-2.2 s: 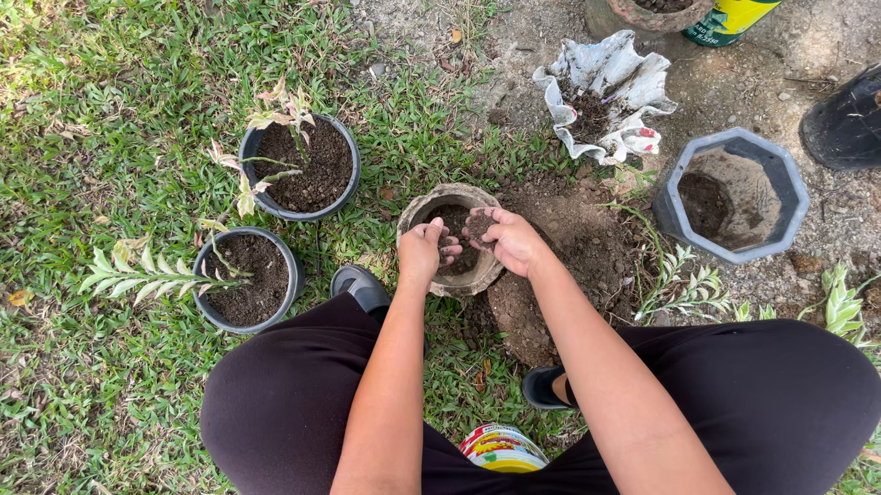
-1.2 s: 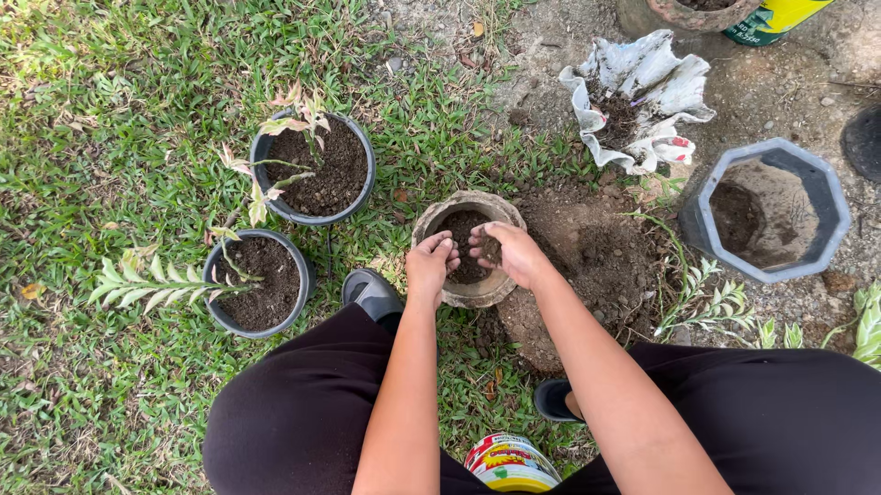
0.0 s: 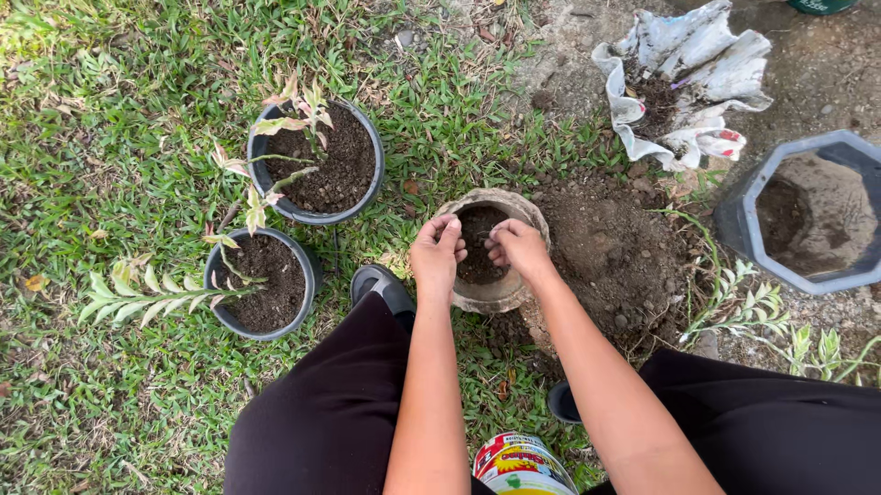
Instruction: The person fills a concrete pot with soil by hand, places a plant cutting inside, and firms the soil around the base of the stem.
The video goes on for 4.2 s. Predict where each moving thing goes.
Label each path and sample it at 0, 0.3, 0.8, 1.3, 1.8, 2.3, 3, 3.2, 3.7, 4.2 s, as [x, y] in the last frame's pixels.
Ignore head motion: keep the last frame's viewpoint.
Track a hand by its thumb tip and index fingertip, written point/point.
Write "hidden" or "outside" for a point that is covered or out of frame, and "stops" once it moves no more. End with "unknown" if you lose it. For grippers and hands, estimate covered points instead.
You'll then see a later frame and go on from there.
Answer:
left hand: [453, 220]/[457, 221] [461, 226]/[463, 219] [434, 220]/[430, 209] [441, 220]/[436, 207] [442, 221]/[437, 209] [448, 224]/[444, 215] [445, 222]/[442, 213] [443, 221]/[440, 213] [481, 244]/[480, 232] [502, 239]/[511, 233]
right hand: [496, 233]/[493, 236] [519, 188]/[510, 174] [482, 261]/[466, 238] [487, 256]/[487, 244] [495, 230]/[486, 241] [476, 249]/[470, 238] [473, 268]/[473, 264] [471, 266]/[472, 261] [494, 229]/[484, 231] [572, 232]/[587, 208]

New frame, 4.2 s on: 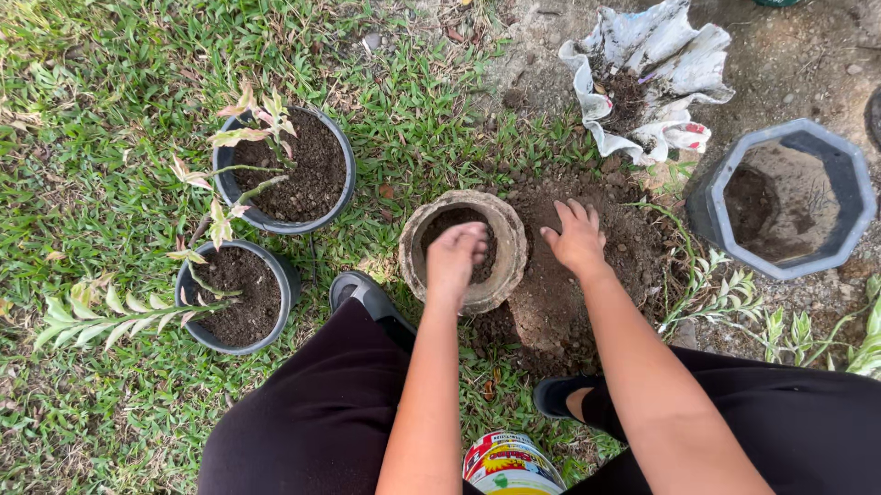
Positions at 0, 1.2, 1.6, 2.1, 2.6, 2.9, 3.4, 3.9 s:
left hand: [474, 236]/[483, 230] [536, 295]/[519, 286] [562, 283]/[553, 267] [454, 248]/[443, 236] [426, 241]/[413, 225] [423, 254]/[424, 232] [432, 246]/[424, 229] [436, 252]/[440, 226]
right hand: [545, 225]/[559, 200] [575, 294]/[557, 290] [585, 273]/[565, 265] [487, 229]/[477, 224] [474, 226]/[481, 204] [471, 218]/[472, 218] [476, 219]/[477, 227] [471, 244]/[472, 248]

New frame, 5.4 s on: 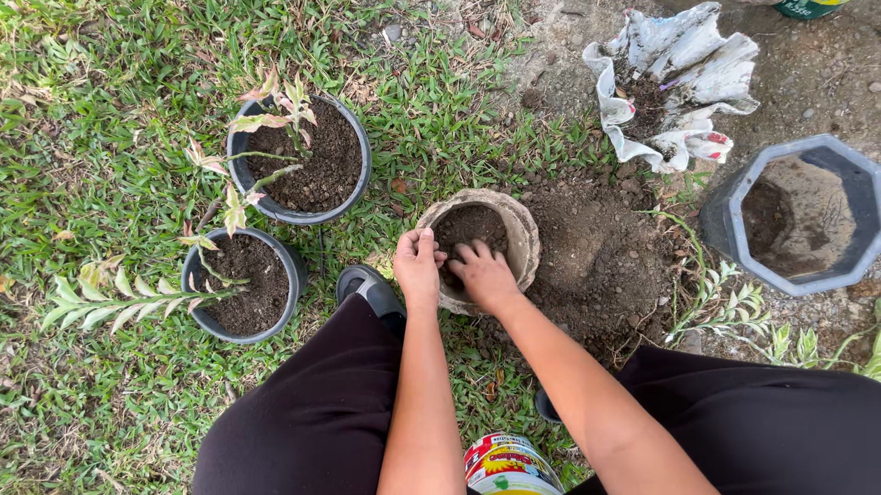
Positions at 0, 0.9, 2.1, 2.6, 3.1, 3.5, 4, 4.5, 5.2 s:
right hand: [469, 279]/[452, 264] [478, 269]/[463, 257] [457, 268]/[446, 257] [480, 230]/[475, 228] [509, 175]/[508, 155] [474, 268]/[471, 239] [487, 257]/[484, 231] [482, 244]/[477, 240] [466, 280]/[458, 255]

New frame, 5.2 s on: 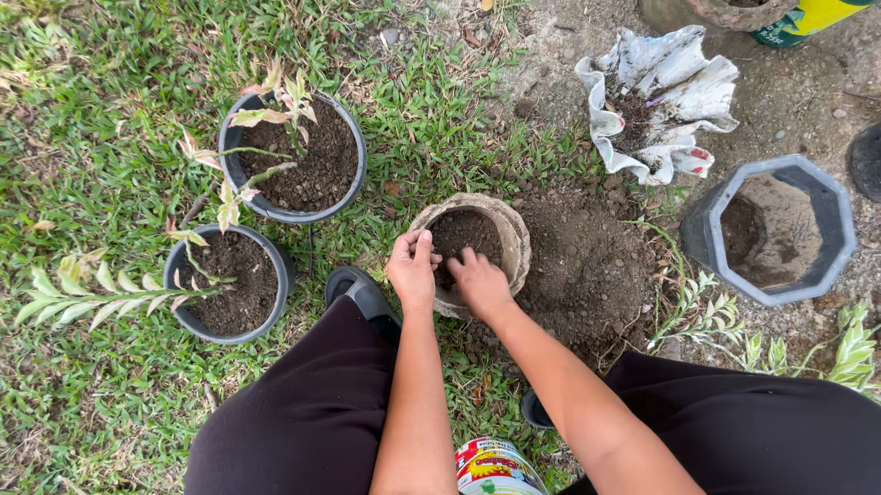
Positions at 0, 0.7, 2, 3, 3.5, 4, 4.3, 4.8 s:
round concrete pot: [468, 254] [468, 254] [622, 321] [639, 316] [639, 319] [658, 329] [650, 337] [675, 333]
left hand: [425, 233]/[426, 234] [446, 168]/[405, 142] [565, 318]/[551, 286] [594, 290]/[603, 278] [588, 275]/[586, 267] [594, 279]/[590, 273] [614, 262]/[606, 251] [635, 265]/[649, 247]
right hand: [459, 288]/[451, 263] [512, 273]/[520, 271] [610, 346]/[602, 348] [599, 334]/[597, 333] [604, 337]/[615, 353] [593, 340]/[611, 351] [589, 343]/[598, 346] [640, 339]/[631, 341]

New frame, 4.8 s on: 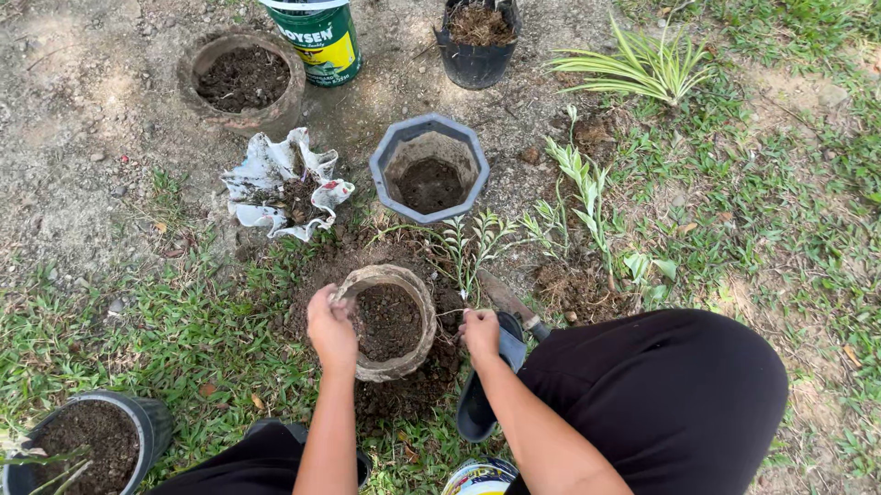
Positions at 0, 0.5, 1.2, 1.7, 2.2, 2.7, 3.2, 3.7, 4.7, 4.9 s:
long curved plant cutting: [445, 241] [451, 240] [462, 235] [361, 201] [323, 242] [221, 247] [165, 245] [198, 218] [212, 234] [200, 207]
left hand: [337, 304]/[334, 286] [374, 312]/[370, 298] [372, 306]/[374, 292] [355, 336]/[358, 322] [367, 335]/[367, 320] [336, 332]/[343, 321] [304, 328]/[308, 319] [335, 327]/[328, 321] [344, 312]/[345, 301] [331, 309]/[332, 300]
right hand: [465, 309]/[467, 315] [467, 281]/[475, 283] [470, 287]/[476, 293] [420, 263]/[425, 258] [357, 300]/[355, 298] [382, 337]/[357, 329] [348, 335]/[336, 336] [343, 338]/[341, 327] [364, 306]/[358, 307] [348, 311]/[342, 317]

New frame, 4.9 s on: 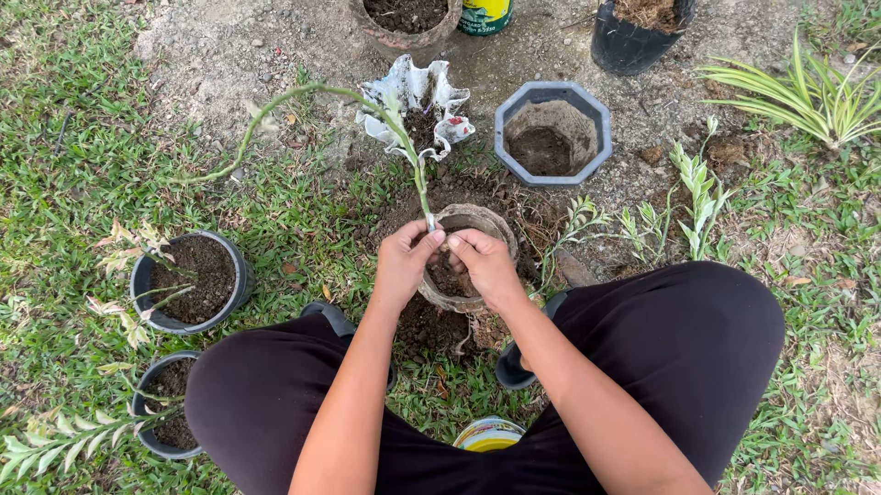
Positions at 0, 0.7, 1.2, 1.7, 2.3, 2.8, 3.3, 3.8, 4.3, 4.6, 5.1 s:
long curved plant cutting: [372, 107] [410, 140] [377, 158] [355, 164] [350, 160] [267, 136] [304, 179] [400, 197] [452, 186] [429, 199] [387, 172]
metal garden trowel: [577, 271] [577, 271] [577, 271] [577, 271] [577, 271] [577, 271] [577, 271] [570, 283] [566, 290] [576, 292] [646, 165]
left hand: [440, 233]/[441, 228] [406, 223]/[406, 241] [384, 227]/[395, 236] [367, 219]/[383, 236] [368, 211]/[379, 236] [309, 200]/[330, 221] [362, 210]/[368, 225] [456, 224]/[451, 222] [505, 229]/[502, 225] [493, 216]/[481, 220] [447, 218]/[435, 225]
right hand: [453, 240]/[445, 245] [421, 236]/[423, 245] [400, 227]/[402, 231] [396, 251]/[409, 264] [395, 261]/[399, 282] [429, 297]/[436, 310] [463, 282]/[475, 281] [571, 224]/[574, 231] [572, 292]/[575, 282] [585, 287]/[579, 277] [651, 165]/[646, 166]

